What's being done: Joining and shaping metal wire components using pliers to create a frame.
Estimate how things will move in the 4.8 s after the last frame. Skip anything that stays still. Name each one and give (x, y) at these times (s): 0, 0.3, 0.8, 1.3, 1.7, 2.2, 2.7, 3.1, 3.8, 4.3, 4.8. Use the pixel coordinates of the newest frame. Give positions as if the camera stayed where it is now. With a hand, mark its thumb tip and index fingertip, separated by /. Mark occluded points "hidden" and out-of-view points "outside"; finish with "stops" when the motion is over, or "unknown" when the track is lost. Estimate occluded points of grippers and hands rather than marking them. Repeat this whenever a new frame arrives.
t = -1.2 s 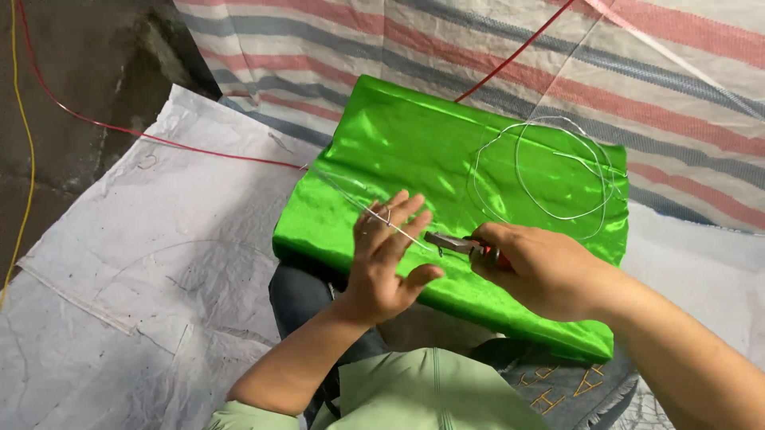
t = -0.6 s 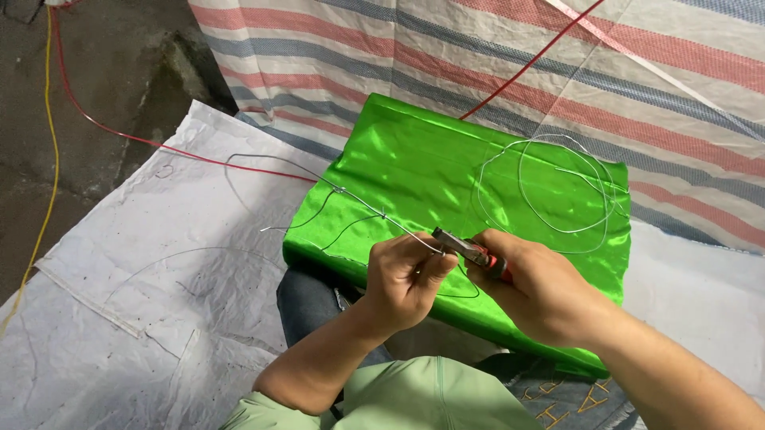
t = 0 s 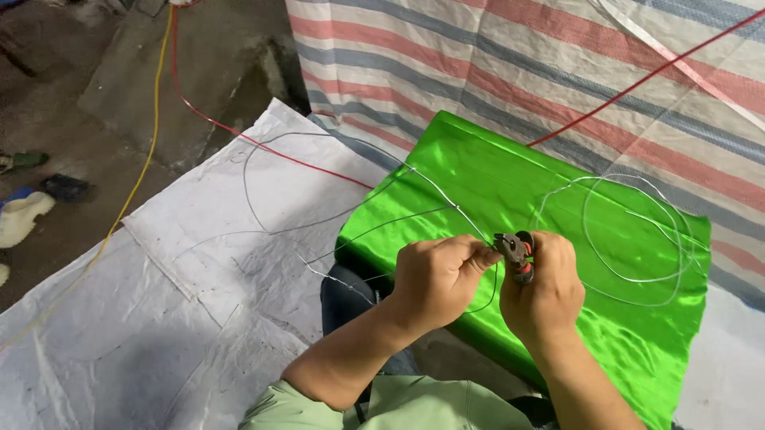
red-handled pliers: (519, 254) (513, 252) (505, 273) (504, 292) (495, 289) (506, 244) (514, 264) (510, 290) (532, 276) (517, 288) (511, 306)
silver wire frame with cross ribs: (365, 221) (416, 244) (391, 236) (391, 246) (390, 246) (398, 253) (397, 255) (411, 253) (406, 243) (394, 252) (390, 281)
left hand: (496, 249)/(482, 261) (484, 242)/(479, 247) (484, 256)/(482, 274) (485, 269)/(476, 286) (482, 268)/(473, 281) (472, 243)/(480, 252) (484, 247)/(488, 261) (495, 272)/(492, 291) (503, 282)/(496, 291) (488, 286)/(481, 305) (474, 329)/(481, 329)
right hand: (510, 248)/(520, 242) (496, 271)/(502, 256) (495, 295)/(483, 287) (494, 311)/(481, 289) (488, 306)/(493, 291) (521, 246)/(520, 227) (495, 279)/(486, 266) (503, 309)/(494, 292) (504, 289)/(502, 284) (487, 305)/(488, 299) (485, 328)/(485, 314)

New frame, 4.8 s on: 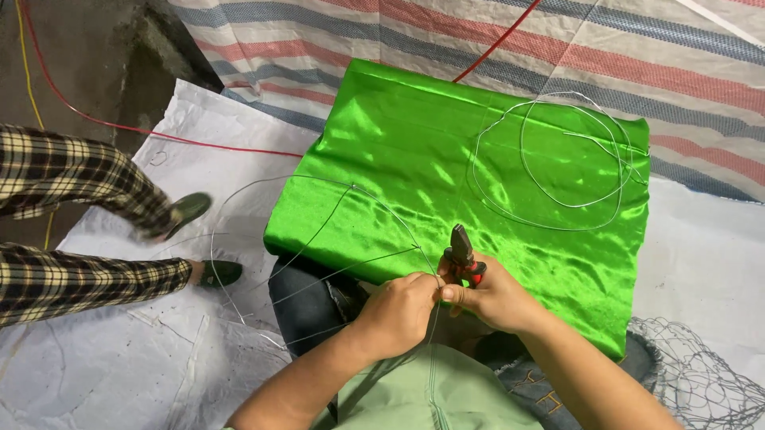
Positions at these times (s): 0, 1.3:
red-handled pliers: (465, 263) (492, 258)
silver wire frame with cross ribs: (329, 269) (368, 265)
left hand: (428, 299)/(436, 296) (474, 285)/(459, 287)
right hand: (441, 294)/(440, 277) (460, 265)/(460, 269)

